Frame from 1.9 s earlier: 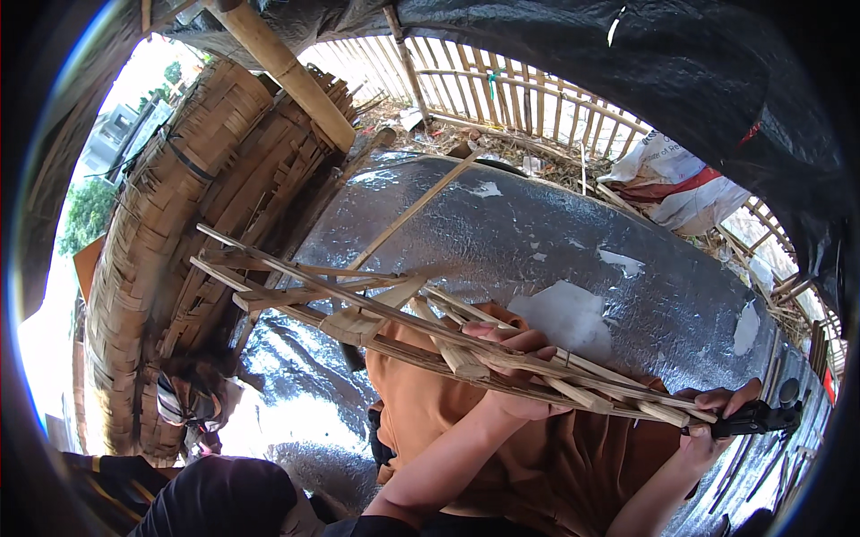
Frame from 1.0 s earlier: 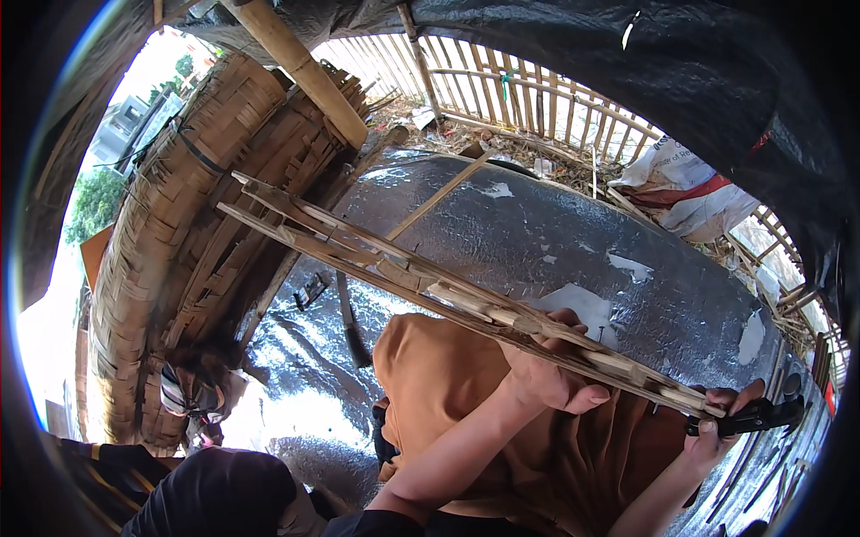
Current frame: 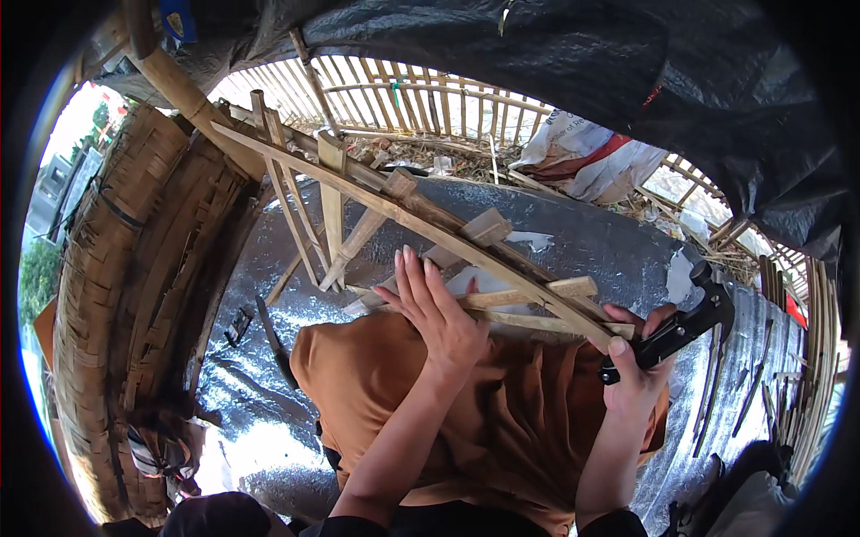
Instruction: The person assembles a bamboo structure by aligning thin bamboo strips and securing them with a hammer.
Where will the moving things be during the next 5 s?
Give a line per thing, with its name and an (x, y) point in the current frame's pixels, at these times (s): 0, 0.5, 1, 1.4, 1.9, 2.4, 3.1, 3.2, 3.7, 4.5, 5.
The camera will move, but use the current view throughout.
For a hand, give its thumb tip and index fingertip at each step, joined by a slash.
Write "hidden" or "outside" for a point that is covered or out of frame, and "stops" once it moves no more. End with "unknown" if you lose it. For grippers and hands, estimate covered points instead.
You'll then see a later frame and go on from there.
fan-shaped bamboo slat frame: (403, 228) (413, 213) (366, 199) (272, 197) (229, 183) (218, 177) (222, 154) (223, 148) (378, 106) (520, 265) (501, 273)
black claw hammer: (679, 333) (681, 318) (652, 281) (523, 223) (672, 275) (663, 287) (454, 252) (421, 245) (391, 240) (430, 316) (428, 324)
left hand: (472, 282)/(424, 265) (448, 265)/(412, 226) (392, 256)/(366, 196) (284, 240)/(283, 212) (214, 228)/(209, 200) (161, 223)/(158, 189) (113, 213)/(114, 172) (119, 195)/(125, 152) (290, 40)/(311, 19) (517, 210)/(531, 217) (515, 208)/(501, 208)
right hand: (610, 340)/(645, 328) (588, 327)/(635, 328) (495, 324)/(551, 279) (334, 312)/(385, 310) (631, 271)/(620, 268) (627, 283)/(619, 286) (417, 259)/(429, 246) (386, 257)/(400, 246) (362, 257)/(381, 220) (415, 325)/(417, 311) (420, 341)/(425, 329)

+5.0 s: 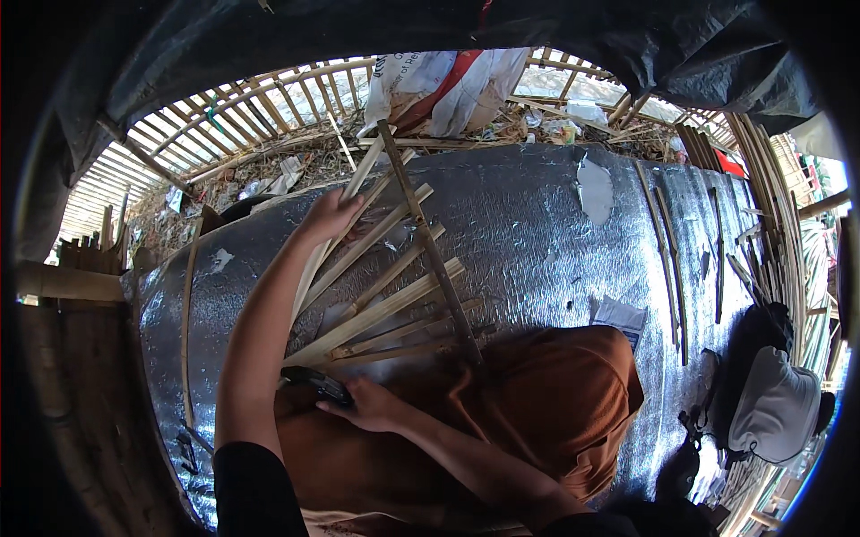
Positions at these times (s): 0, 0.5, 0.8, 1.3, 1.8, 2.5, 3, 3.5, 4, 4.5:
fan-shaped bamboo slat frame: (380, 279) (375, 288) (365, 291) (367, 283) (364, 288) (366, 290) (366, 291) (366, 292) (366, 294) hidden
black claw hammer: (325, 387) (503, 299) (507, 280) (445, 209) (433, 196) (439, 208) (432, 205) (439, 196) (432, 201) (450, 198)
left hand: (361, 200)/(349, 205) (402, 273)/(375, 242) (412, 260)/(383, 226) (414, 244)/(384, 214) (417, 243)/(385, 213) unknown
right hand: (326, 411)/(326, 391) (492, 326)/(503, 293) (506, 294)/(514, 268) (448, 221)/(453, 198) (433, 210)/(441, 190) (446, 222)/(448, 198) (438, 220)/(442, 200) (448, 215)/(451, 194) (446, 216)/(448, 196) (451, 216)/(456, 200)

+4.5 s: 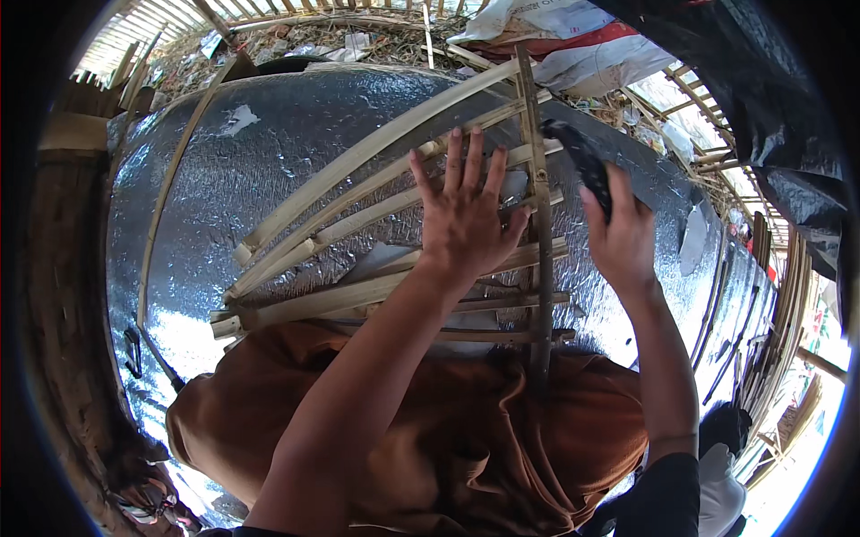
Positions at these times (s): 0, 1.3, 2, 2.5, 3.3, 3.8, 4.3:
black claw hammer: (589, 166) (567, 109) (590, 89) (708, 78) (579, 224) (572, 225) (573, 220)
right hand: (580, 188)/(592, 172) (564, 122)/(577, 114) (604, 105)/(615, 102) (700, 95)/(688, 105) (584, 244)/(597, 228) (593, 245)/(609, 224) (586, 250)/(603, 230)

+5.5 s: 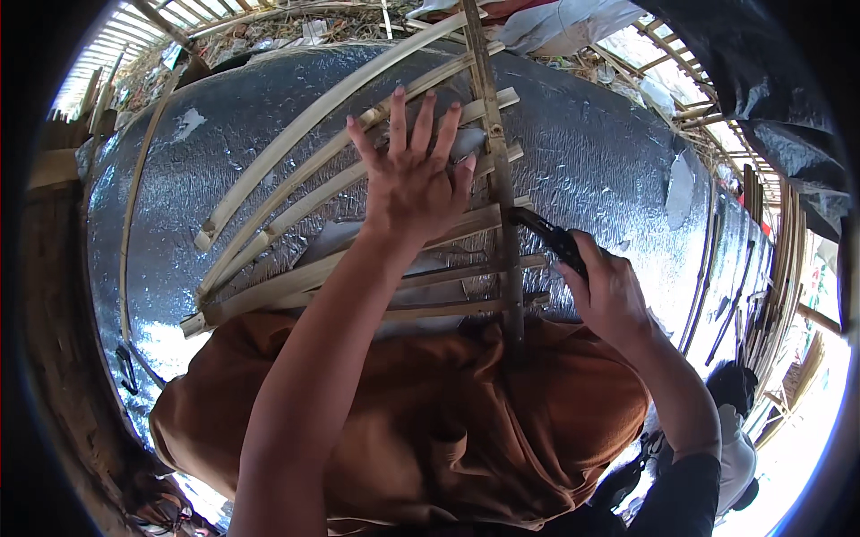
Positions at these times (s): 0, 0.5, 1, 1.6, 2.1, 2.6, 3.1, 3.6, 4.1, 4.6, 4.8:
fan-shaped bamboo slat frame: (396, 209) (394, 212) (405, 213) (401, 216) (403, 218) (406, 216) (407, 226) (411, 228) stops
black claw hammer: (556, 240) (557, 239) (669, 248) (580, 294) (581, 310) (595, 324) (578, 336) (587, 369) (564, 359) (583, 351) (603, 315)
left hand: (463, 158)/(453, 106) (459, 155)/(448, 106) (463, 155)/(450, 103) (467, 197)/(438, 140) (469, 200)/(438, 144) (479, 193)/(446, 136) (471, 203)/(439, 145) (476, 194)/(444, 137) unknown
right hand: (575, 267)/(584, 240) (561, 267)/(575, 238) (649, 283)/(656, 241) (580, 312)/(589, 283) (576, 323)/(590, 295) (580, 326)/(596, 300) (582, 332)/(592, 306) (576, 348)/(587, 323) (575, 358)/(573, 334) (590, 356)/(595, 328) (602, 336)/(611, 307)

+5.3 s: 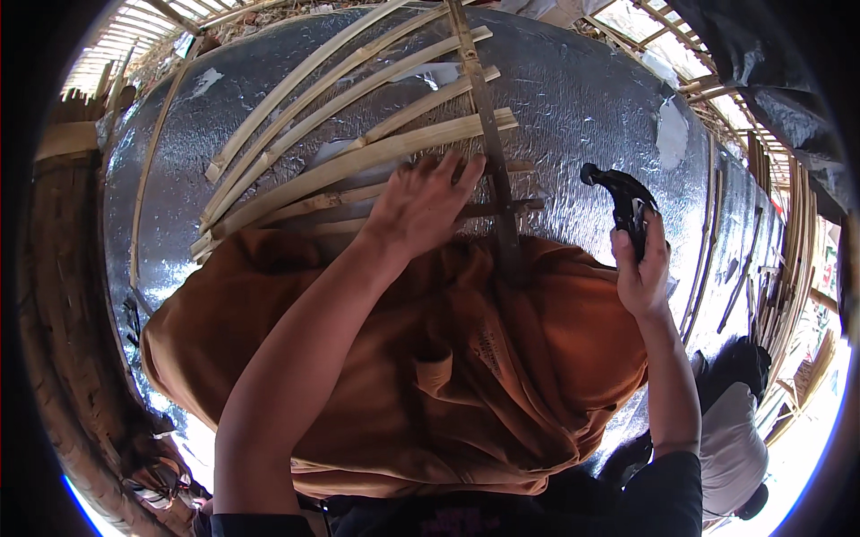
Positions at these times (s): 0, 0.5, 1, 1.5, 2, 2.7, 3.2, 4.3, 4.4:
fan-shaped bamboo slat frame: (387, 134) (356, 124) (362, 116) (369, 116) (366, 113) (351, 130) (351, 128) (348, 126) (349, 133)
black claw hammer: (629, 211) (595, 212) (575, 219) (565, 246) (604, 249) (659, 237) (595, 216) (613, 252) (620, 232)
left hand: (458, 213)/(475, 158) (485, 181)/(463, 119) (485, 180)/(460, 123) (477, 180)/(455, 125) (485, 172)/(462, 119) (501, 170)/(478, 123) (491, 166)/(467, 120) stops
right hand: (619, 230)/(629, 211) (596, 230)/(600, 198) (577, 234)/(574, 202) (566, 243)/(569, 210) (570, 250)/(576, 225) (609, 241)/(613, 226) (598, 244)/(597, 222) (589, 252)/(594, 226) (603, 241)/(609, 221)

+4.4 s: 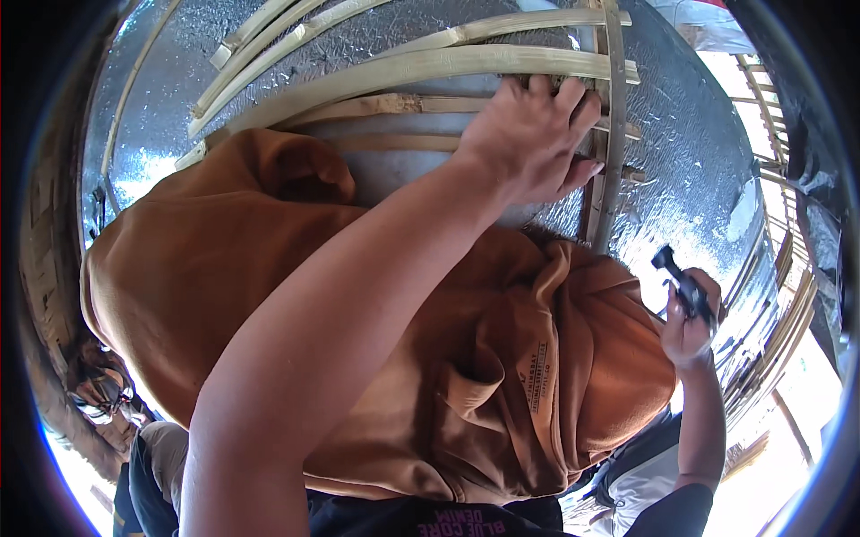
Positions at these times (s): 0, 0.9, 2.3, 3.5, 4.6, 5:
black claw hammer: (689, 291) (721, 289) (678, 170) (706, 210) (713, 140) (766, 169)
right hand: (671, 293)/(682, 274) (661, 268)/(669, 261) (669, 179)/(681, 175) (679, 224)/(692, 210) (696, 159)/(705, 157) (754, 168)/(737, 169)

